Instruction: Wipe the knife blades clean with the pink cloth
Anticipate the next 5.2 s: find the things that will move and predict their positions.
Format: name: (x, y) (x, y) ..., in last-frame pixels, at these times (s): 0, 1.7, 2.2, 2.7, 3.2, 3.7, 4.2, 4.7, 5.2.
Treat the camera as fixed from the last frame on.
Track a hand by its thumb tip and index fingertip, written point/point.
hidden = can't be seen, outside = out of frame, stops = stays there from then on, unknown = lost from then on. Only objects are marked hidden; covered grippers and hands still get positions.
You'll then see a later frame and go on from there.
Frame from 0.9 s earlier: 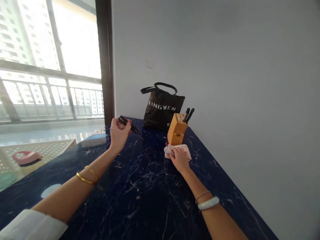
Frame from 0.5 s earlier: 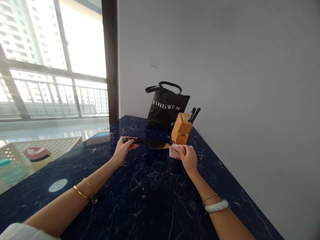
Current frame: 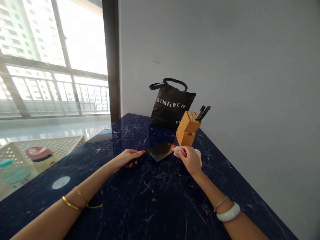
pink patterned cloth: (189, 155) (215, 163) (230, 155) (246, 146) (202, 154) (190, 160) (181, 157) (181, 161) (182, 162)
left hand: (143, 152)/(142, 157) (143, 160)/(141, 159) (143, 159)/(141, 158) (143, 160)/(142, 157) (144, 159)/(142, 158) (143, 161)/(141, 159) (143, 162)/(141, 159) (144, 163)/(145, 159) (146, 163)/(147, 158)
right hand: (180, 150)/(180, 150) (209, 153)/(208, 154) unknown

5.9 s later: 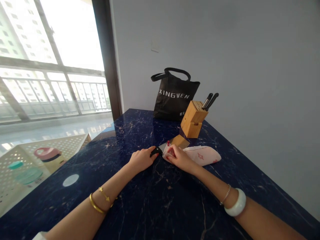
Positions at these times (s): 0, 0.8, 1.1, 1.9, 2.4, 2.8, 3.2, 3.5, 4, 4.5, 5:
black-handled steel cleaver: (169, 147) (163, 146) (161, 144) (162, 145) (161, 146) (162, 147) (162, 148) (162, 144) (163, 144) (162, 144) (159, 146)
pink patterned cloth: (196, 155) (194, 151) (189, 152) (191, 151) (193, 145) (196, 145) (192, 148) (187, 151) (193, 154) (196, 153) (195, 146)
left hand: (159, 154)/(156, 148) (153, 154)/(151, 151) (153, 153)/(152, 150) (153, 153)/(151, 149) stops
right hand: (169, 156)/(169, 152) (161, 141)/(160, 140) (156, 144)/(154, 143) (158, 142)/(155, 141) (166, 133)/(165, 133) (169, 132)/(169, 131) (161, 140)/(160, 138) (156, 144)/(155, 143) (163, 149)/(161, 148) (164, 146)/(163, 145) (168, 136)/(168, 135)

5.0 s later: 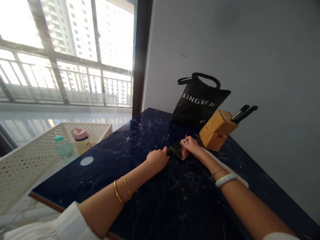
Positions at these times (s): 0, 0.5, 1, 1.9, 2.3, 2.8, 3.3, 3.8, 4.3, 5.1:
pink patterned cloth: (215, 159) (211, 153) (206, 159) (219, 165) (220, 161) (211, 151) (205, 153) (201, 159) (208, 163) (205, 150)
right hand: (185, 142)/(185, 141) (184, 136)/(185, 135) (173, 145)/(172, 144) (184, 150)/(183, 149) (189, 143)/(188, 142) (187, 138)/(187, 138) (175, 139)/(174, 138) (168, 147)/(166, 145) (177, 152)/(175, 151) (176, 137)/(176, 136)

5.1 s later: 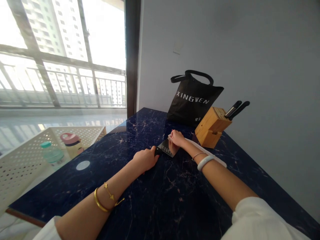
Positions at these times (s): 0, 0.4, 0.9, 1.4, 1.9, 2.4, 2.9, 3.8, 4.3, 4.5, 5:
black-handled steel cleaver: (167, 148) (168, 147) (171, 146) (172, 139) (177, 129) (178, 129) (176, 130) (180, 134) (176, 132) stops
pink patterned cloth: (200, 148) (195, 155) (198, 156) (200, 157) (200, 158) stops
left hand: (160, 154)/(155, 152) (160, 154)/(155, 152) (162, 152)/(159, 149) (165, 151)/(162, 149) (171, 154)/(167, 148) (167, 157)/(166, 151) stops
right hand: (171, 136)/(172, 135) (162, 144)/(162, 142) (169, 151)/(165, 141) (173, 145)/(168, 140) (174, 144)/(169, 138) (175, 146)/(170, 140) (172, 147)/(170, 141) (175, 147)/(171, 144) (175, 147)/(172, 144) (174, 147)/(171, 143) (174, 147)/(171, 142)

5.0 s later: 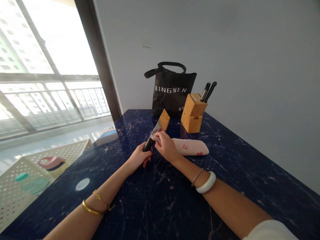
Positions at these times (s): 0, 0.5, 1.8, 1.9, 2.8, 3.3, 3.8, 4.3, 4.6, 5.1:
black-handled steel cleaver: (159, 127) (158, 125) (158, 125) (158, 125) (159, 126) (152, 128) (147, 120) (153, 122) stops
left hand: (153, 153)/(152, 149) (153, 152)/(151, 148) (153, 152)/(152, 148) (154, 151)/(153, 148) (156, 149)/(152, 147) (162, 152)/(162, 148) (155, 144)/(152, 144) (156, 149)/(153, 147) stops
right hand: (158, 142)/(154, 138) (159, 142)/(154, 137) (159, 141)/(156, 137) (159, 141)/(155, 136) (162, 132)/(163, 135) (160, 132)/(159, 135) (157, 136)/(154, 135) (154, 140)/(151, 137) (156, 141)/(152, 135) (157, 137)/(157, 133)

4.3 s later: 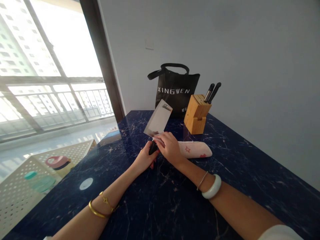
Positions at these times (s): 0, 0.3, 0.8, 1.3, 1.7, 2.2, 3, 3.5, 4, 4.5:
right hand: (157, 141)/(154, 138) (160, 143)/(155, 136) (161, 138)/(161, 134) (159, 140)/(156, 138) stops

